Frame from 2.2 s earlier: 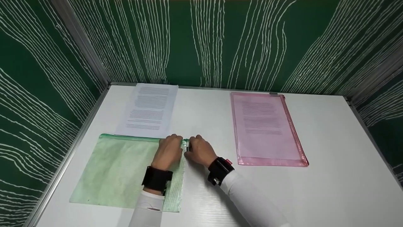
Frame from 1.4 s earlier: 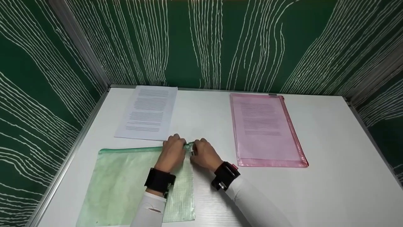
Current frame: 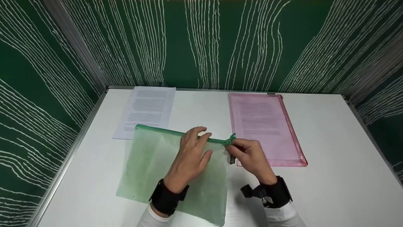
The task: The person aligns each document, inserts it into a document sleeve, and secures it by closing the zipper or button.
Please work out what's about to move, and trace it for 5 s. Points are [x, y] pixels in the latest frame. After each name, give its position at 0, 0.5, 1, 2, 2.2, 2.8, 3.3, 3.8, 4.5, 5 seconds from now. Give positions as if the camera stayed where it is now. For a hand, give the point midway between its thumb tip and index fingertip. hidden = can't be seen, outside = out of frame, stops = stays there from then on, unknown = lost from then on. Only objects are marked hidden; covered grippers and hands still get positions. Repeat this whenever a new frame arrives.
green mesh zipper document sleeve: [175, 172] [197, 143] [213, 137] [207, 133] [208, 134] [212, 139] [208, 142] stops
left hand: [219, 141] [246, 154] [235, 160] [200, 142] [203, 137] [226, 132] [233, 144] [237, 153] [237, 153] [233, 150]
right hand: [235, 147] [255, 138] [261, 135] [253, 140] [249, 145] [249, 148] [239, 158] [239, 152] [248, 148] [248, 154]

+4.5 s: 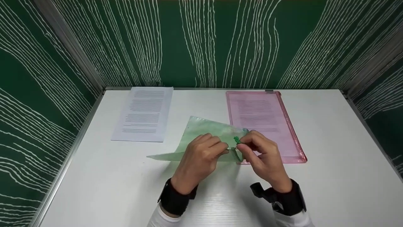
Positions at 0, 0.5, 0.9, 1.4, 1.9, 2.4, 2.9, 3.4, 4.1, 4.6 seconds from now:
right hand: [246, 146] [247, 152] [244, 150] [242, 157] [245, 155] [246, 157] [248, 155] stops

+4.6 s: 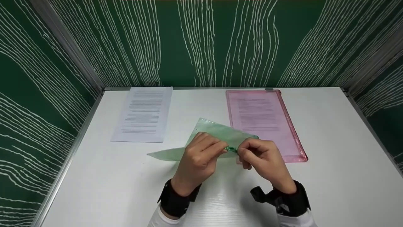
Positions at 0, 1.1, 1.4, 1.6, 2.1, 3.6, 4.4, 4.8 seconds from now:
left hand: [236, 147] [232, 145] [232, 144] [231, 144] [231, 143] [227, 142] [221, 140] [221, 140]

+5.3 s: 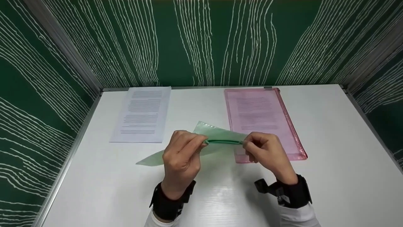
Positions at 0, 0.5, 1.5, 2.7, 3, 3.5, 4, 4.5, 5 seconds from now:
left hand: [217, 140] [214, 140] [211, 139] [210, 139] [210, 139] [207, 138] [207, 138] stops
right hand: [253, 146] [253, 145] [255, 144] [258, 142] [258, 141] [259, 141] stops

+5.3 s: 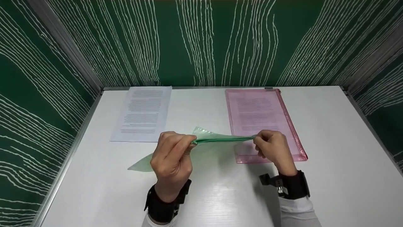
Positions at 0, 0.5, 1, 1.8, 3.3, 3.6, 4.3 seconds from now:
left hand: [205, 138] [204, 140] [203, 140] [203, 141] [199, 141] [199, 140] [196, 142]
right hand: [264, 141] [265, 141] [266, 140] [266, 140] [271, 139] stops

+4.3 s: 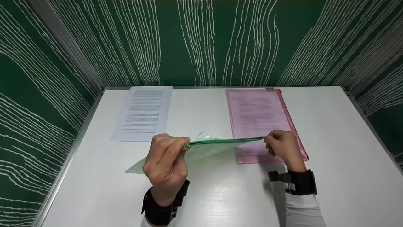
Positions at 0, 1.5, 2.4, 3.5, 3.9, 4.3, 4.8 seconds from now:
green mesh zipper document sleeve: [203, 154] [203, 154] [203, 147] [240, 113] [234, 111] [224, 110] [211, 115]
left hand: [197, 141] [213, 140] [214, 133] [202, 129] [197, 130] [187, 130] [182, 128]
right hand: [274, 140] [262, 142] [250, 151] [278, 131] [272, 127] [263, 124] [251, 126]

